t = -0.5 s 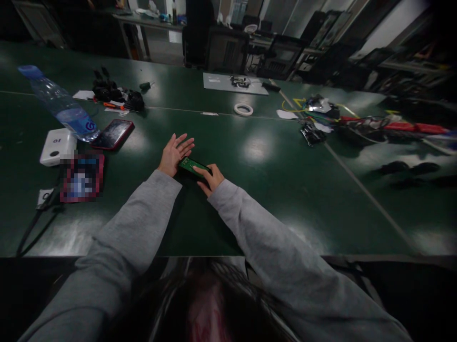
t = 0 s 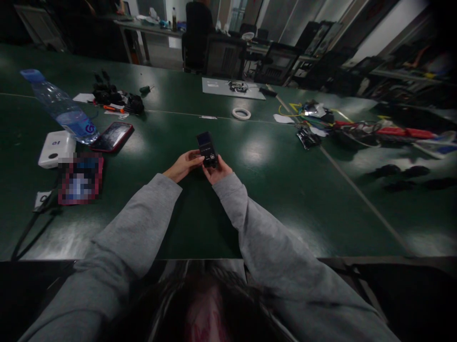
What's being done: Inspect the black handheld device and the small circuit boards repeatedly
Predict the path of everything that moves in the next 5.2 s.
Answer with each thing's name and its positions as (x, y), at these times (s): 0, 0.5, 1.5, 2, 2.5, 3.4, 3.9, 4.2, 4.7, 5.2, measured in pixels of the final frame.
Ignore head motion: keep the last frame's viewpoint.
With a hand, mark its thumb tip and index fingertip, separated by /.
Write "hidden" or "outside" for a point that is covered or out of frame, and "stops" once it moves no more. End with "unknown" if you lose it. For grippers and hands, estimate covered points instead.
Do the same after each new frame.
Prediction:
black device casing: (207, 149) (201, 151) (204, 156) (204, 155) (204, 155) (209, 154) (192, 161) (189, 160) (194, 155) (202, 157)
green circuit board with small screen: hidden hidden hidden hidden hidden hidden (190, 156) (192, 158) (195, 158) (201, 159)
left hand: (203, 158)/(202, 152) (200, 158)/(196, 155) (201, 164)/(198, 156) (203, 164)/(198, 156) (203, 164)/(198, 155) (203, 152)/(206, 150) (181, 139)/(196, 146) (184, 140)/(202, 149) (196, 147)/(205, 150) (194, 144)/(205, 149)
right hand: (218, 155)/(212, 157) (211, 158)/(205, 156) (210, 161)/(213, 156) (211, 161)/(216, 160) (210, 161)/(216, 160) (209, 166)/(215, 153) (207, 160)/(210, 157) (198, 166)/(202, 162) (197, 168)/(204, 162) (211, 155)/(205, 153)

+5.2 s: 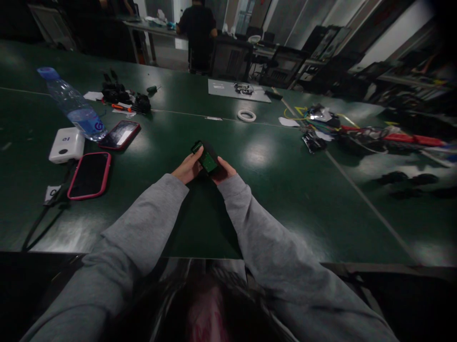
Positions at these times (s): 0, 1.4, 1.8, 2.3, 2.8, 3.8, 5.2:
black device casing: (208, 158) (213, 146) (209, 152) (209, 153) (210, 154) (219, 148) (206, 159)
green circuit board with small screen: (206, 160) (192, 158) (193, 158) (191, 158) (196, 159) (186, 152) (183, 152)
left hand: (201, 144)/(211, 149) (178, 144)/(198, 144) (183, 143)/(200, 145) (179, 137)/(198, 143) (186, 139)/(199, 141) (169, 139)/(189, 141) (169, 140)/(187, 142)
right hand: (217, 155)/(211, 153) (211, 161)/(220, 146) (209, 161)/(216, 147) (207, 167)/(216, 147) (209, 167)/(217, 150) (210, 161)/(228, 147) (215, 156)/(215, 154)

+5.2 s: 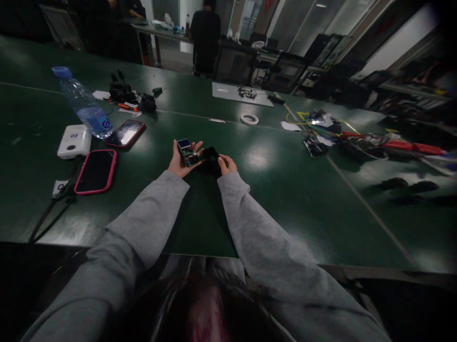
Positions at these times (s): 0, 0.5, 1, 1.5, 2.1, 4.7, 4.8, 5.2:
black device casing: (211, 159) (259, 144) (283, 154) (321, 169) (321, 169) (321, 169) (321, 169) (276, 164)
left hand: (175, 139)/(192, 142) (172, 139)/(189, 141) (171, 138)/(188, 139) (173, 138)/(191, 140) (174, 135)/(198, 139) (188, 136)/(200, 142) stops
right hand: (219, 157)/(218, 155) (255, 155)/(270, 142) unknown

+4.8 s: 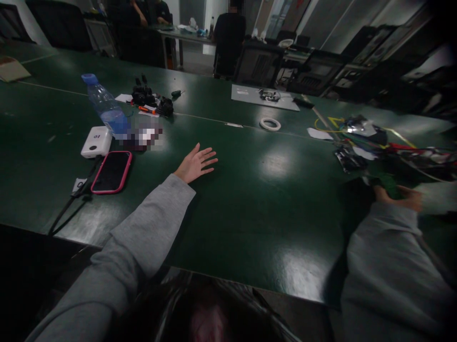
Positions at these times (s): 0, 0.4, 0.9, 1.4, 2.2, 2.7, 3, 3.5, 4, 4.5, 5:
black device casing: (356, 193) (297, 181) (250, 172) (219, 166) stops
left hand: (200, 144)/(213, 149) (201, 144)/(213, 149) (207, 149)/(216, 152) (219, 169)/(218, 160) (220, 172)/(218, 162) (219, 173)/(217, 168) (218, 174)/(218, 167) (219, 174)/(218, 166) (219, 174)/(217, 167) (219, 175)/(218, 168) (220, 170)/(217, 168)

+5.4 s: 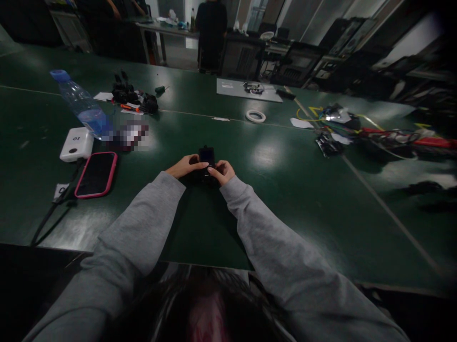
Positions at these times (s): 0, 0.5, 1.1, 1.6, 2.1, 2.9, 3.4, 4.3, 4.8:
black device casing: (206, 161) (206, 161) (206, 159) (198, 161) (197, 158) (199, 161) (204, 151) (212, 153) (213, 157)
green circuit board with small screen: hidden hidden hidden (203, 152) (198, 155) (198, 151) (191, 157) (195, 159) (195, 160)
left hand: (207, 165)/(205, 162) (208, 165)/(207, 161) (211, 159)/(207, 159) (189, 142)/(212, 151) (180, 142)/(206, 144) (180, 144)/(207, 149) (174, 143)/(203, 144) (178, 143)/(206, 143) (179, 144)/(204, 144)
right hand: (209, 168)/(218, 166) (208, 169)/(218, 166) (210, 166)/(221, 164) (199, 173)/(208, 162) (212, 158)/(200, 167) (196, 175)/(207, 155) (208, 168)/(217, 149) (217, 162)/(221, 150) (219, 160)/(221, 156)

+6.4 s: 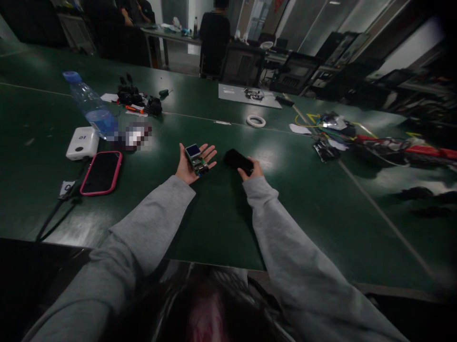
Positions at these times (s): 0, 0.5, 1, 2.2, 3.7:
black device casing: (239, 161) (285, 169) (353, 181) stops
green circuit board with small screen: (196, 159) (195, 157) (197, 157) (221, 158) (218, 163)
left hand: (181, 143)/(206, 142) (180, 142)/(204, 141) (181, 142)/(205, 142) (188, 139)/(213, 145) (217, 177)/(222, 147)

